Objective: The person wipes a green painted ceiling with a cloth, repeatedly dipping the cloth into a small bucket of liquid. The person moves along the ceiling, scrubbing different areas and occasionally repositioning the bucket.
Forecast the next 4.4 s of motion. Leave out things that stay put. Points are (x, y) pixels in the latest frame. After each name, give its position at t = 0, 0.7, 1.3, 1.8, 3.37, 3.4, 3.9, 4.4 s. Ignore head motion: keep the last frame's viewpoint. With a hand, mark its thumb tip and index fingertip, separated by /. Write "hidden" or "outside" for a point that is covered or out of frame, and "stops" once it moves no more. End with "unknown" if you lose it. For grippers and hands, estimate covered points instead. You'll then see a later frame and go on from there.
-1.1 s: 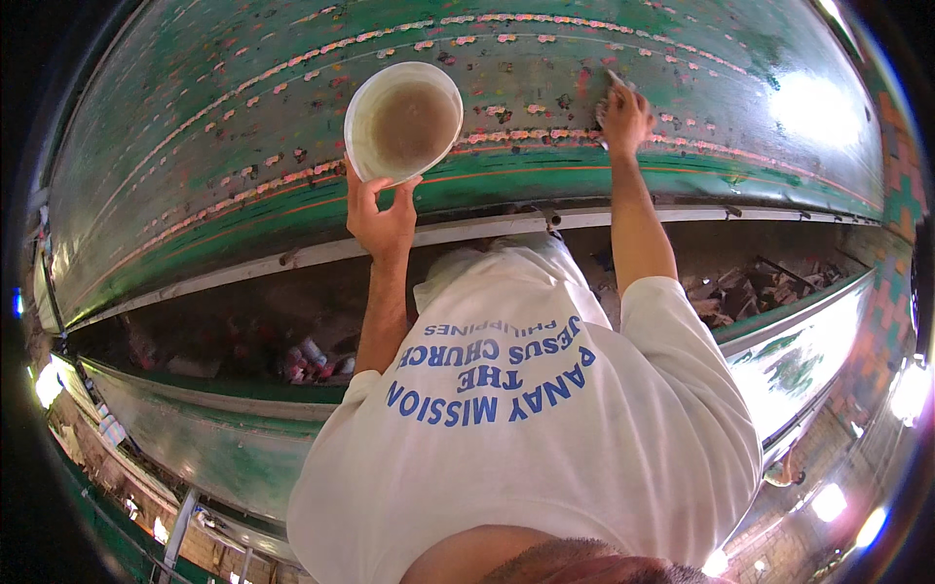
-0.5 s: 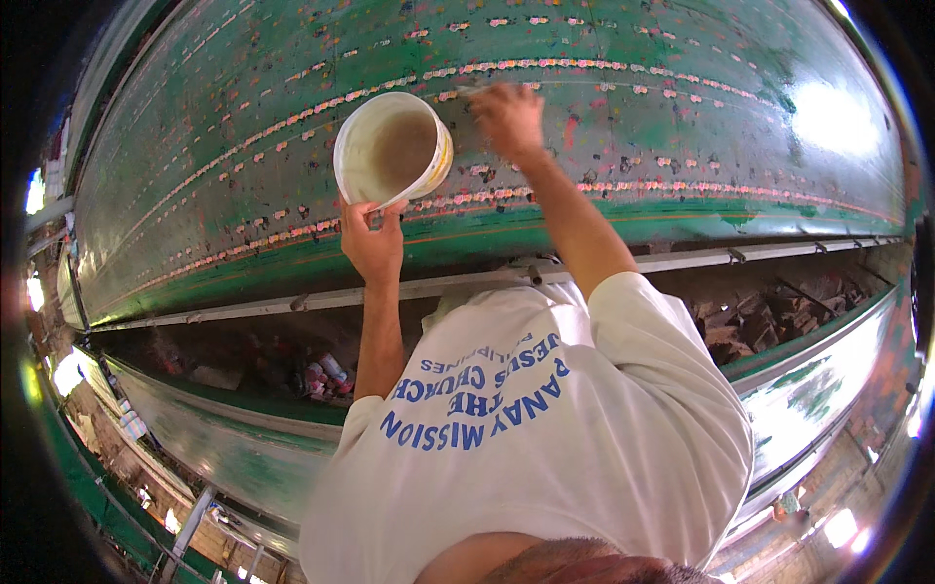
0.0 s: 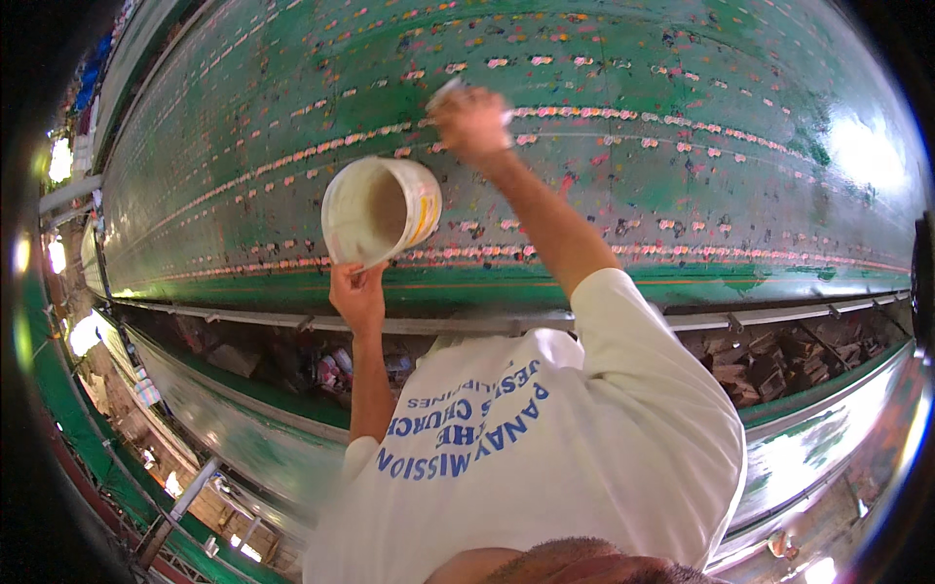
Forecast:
small white plastic bucket: (383, 210) (377, 235) (371, 210) (357, 196) (228, 272) (227, 272) (216, 270) (219, 258)
small white cloth: (462, 105) (612, 28) (479, 104) (595, 149) (331, 205) (321, 205) (342, 187) (296, 239)
left hand: (379, 260)/(359, 266) (374, 287)/(352, 292) (368, 262)/(347, 265) (343, 238)/(325, 244) (239, 301)/(231, 303) (238, 301)/(230, 304) (225, 294)/(220, 297) (227, 284)/(221, 290)
right hand: (447, 126)/(438, 112) (587, 19)/(591, 7) (455, 120)/(450, 104) (581, 152)/(588, 138) (328, 218)/(326, 208) (315, 220)/(311, 209) (343, 193)/(335, 184) (304, 261)/(291, 256)

